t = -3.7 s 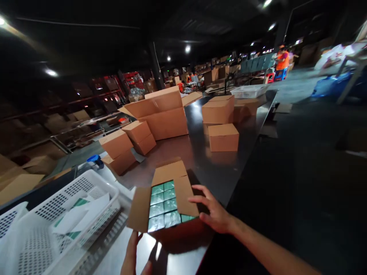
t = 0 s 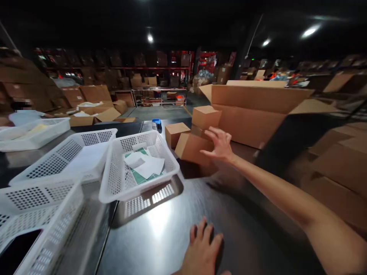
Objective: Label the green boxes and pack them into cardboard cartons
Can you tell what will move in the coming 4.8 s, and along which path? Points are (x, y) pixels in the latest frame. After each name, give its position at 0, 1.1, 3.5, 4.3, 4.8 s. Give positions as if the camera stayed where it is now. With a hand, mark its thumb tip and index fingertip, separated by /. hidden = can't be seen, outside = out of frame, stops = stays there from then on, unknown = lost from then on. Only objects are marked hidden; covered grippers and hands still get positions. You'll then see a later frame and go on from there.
small cardboard carton: (194, 149) outside outside outside hidden
block of wrapped green boxes: hidden hidden (225, 264) (204, 262) outside
left hand: outside/(225, 235) (197, 262)/(182, 242) outside (176, 236)/(178, 217) unknown
right hand: (199, 155)/(199, 137) outside/(206, 216) (236, 173)/(238, 185) outside outside

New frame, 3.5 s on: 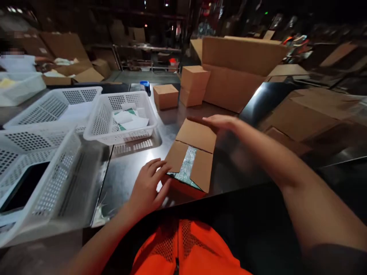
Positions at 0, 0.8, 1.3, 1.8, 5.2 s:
small cardboard carton: (189, 167) (177, 169) (188, 170) (188, 172) (196, 124)
block of wrapped green boxes: (188, 164) (180, 168) (189, 166) (192, 168) hidden
left hand: (165, 179)/(169, 168) (159, 158)/(162, 150) unknown
right hand: (207, 115)/(208, 128) (186, 181)/(189, 170) (227, 191)/(211, 165) (230, 165)/(221, 166) (206, 113)/(209, 118)

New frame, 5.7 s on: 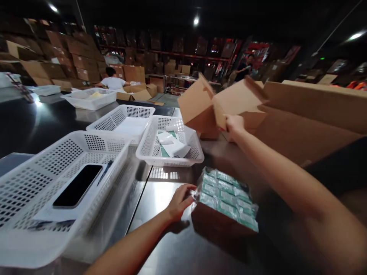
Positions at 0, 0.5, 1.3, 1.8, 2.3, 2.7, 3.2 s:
small cardboard carton: (203, 149) (169, 131) stops
small cardboard carton: (209, 128) (207, 127) (226, 161) (271, 191) (286, 253) (283, 260) (284, 260)

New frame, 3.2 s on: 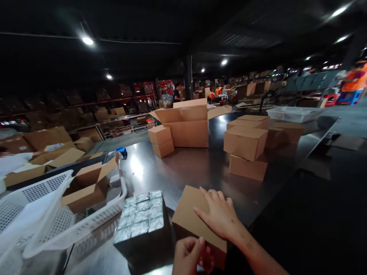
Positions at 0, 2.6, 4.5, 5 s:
small cardboard carton: (200, 224) (205, 218) (213, 227) (212, 234)
block of wrapped green boxes: hidden (200, 213) (217, 225) (212, 226)
right hand: (194, 208)/(197, 189) (199, 184)/(201, 187) (248, 241)/(242, 238) (226, 185)/(224, 212)

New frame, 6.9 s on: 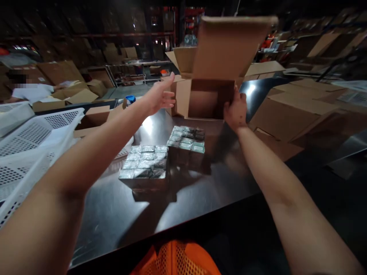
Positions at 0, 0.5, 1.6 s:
small cardboard carton: (209, 92) (198, 112) (198, 112)
left hand: (171, 72)/(171, 84) (102, 145)/(103, 143) (151, 224)/(152, 226)

